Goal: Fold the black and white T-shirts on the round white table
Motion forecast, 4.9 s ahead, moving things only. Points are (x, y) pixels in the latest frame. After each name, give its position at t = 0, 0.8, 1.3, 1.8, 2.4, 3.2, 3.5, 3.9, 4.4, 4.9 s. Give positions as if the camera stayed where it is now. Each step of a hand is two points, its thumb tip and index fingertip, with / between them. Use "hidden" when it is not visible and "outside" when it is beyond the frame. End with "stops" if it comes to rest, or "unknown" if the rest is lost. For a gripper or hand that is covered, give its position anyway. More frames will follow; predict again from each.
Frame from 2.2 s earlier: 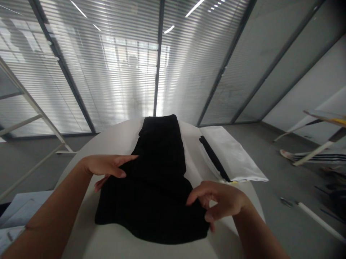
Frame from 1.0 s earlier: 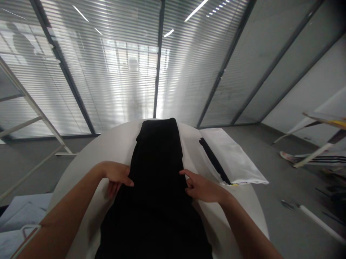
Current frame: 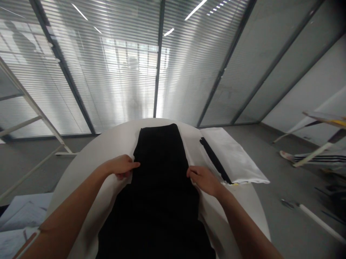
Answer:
black T-shirt: (159, 194) (160, 196) (161, 187) (160, 182) (162, 177) (162, 178) (162, 179) (161, 181) stops
left hand: (142, 164)/(131, 173) (134, 158)/(130, 163) (146, 138)/(142, 143) (147, 139)/(144, 139) (147, 133)/(147, 128) (147, 134)/(146, 131) (142, 136)/(145, 136) (142, 138)/(146, 138) (141, 138)/(146, 138) (140, 141)/(145, 141)
right hand: (190, 173)/(189, 179) (191, 174)/(190, 179) (182, 141)/(181, 141) unknown

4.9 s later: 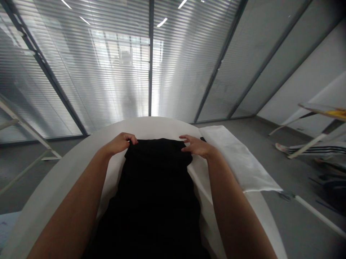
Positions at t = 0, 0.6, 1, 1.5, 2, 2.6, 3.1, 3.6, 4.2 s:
black T-shirt: (155, 198) (155, 198) (155, 198) (155, 199) (154, 199) (154, 200) (154, 199) (154, 198) (153, 189)
left hand: (127, 147)/(134, 147) (140, 144)/(135, 144) (139, 149)/(137, 141) (137, 150)/(136, 141) (135, 162)/(135, 157) (134, 158)/(131, 159) (140, 143)/(132, 149) (138, 144)/(134, 147) (134, 127)/(133, 124)
right hand: (182, 151)/(179, 139) (174, 159)/(178, 154) (184, 168)/(182, 159) (192, 161)/(190, 159) (171, 172)/(170, 169) (169, 173)/(170, 171) (177, 145)/(183, 149) (176, 147)/(180, 146) (185, 126)/(186, 127)

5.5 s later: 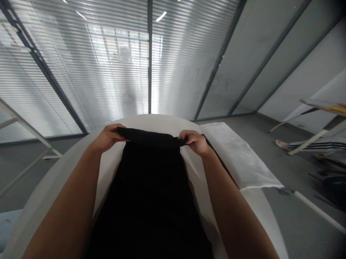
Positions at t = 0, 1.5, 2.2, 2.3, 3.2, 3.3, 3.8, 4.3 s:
black T-shirt: (152, 193) (151, 198) (151, 194) (151, 185) (155, 162) (154, 160) (153, 163) (153, 163)
left hand: (124, 137)/(126, 131) (143, 141)/(138, 142) unknown
right hand: (188, 141)/(184, 140) (157, 146)/(160, 141) (175, 146)/(177, 144) (176, 141)/(178, 137) unknown

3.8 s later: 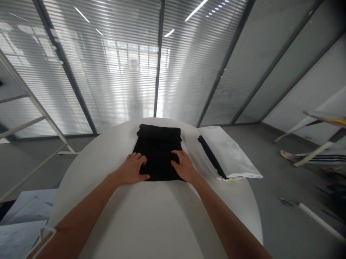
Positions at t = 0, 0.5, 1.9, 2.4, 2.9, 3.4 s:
black T-shirt: (159, 153) (159, 152) (158, 156) (159, 166) stops
left hand: (149, 173)/(144, 165) (134, 171)/(132, 170) (138, 177)/(126, 182) (140, 179)/(126, 187) (139, 163)/(128, 170) (138, 166)/(129, 171)
right hand: (174, 160)/(173, 152) (172, 162)/(170, 159) (175, 166)/(175, 164) (177, 173)/(178, 172) (184, 161)/(187, 161) (183, 162)/(184, 160)

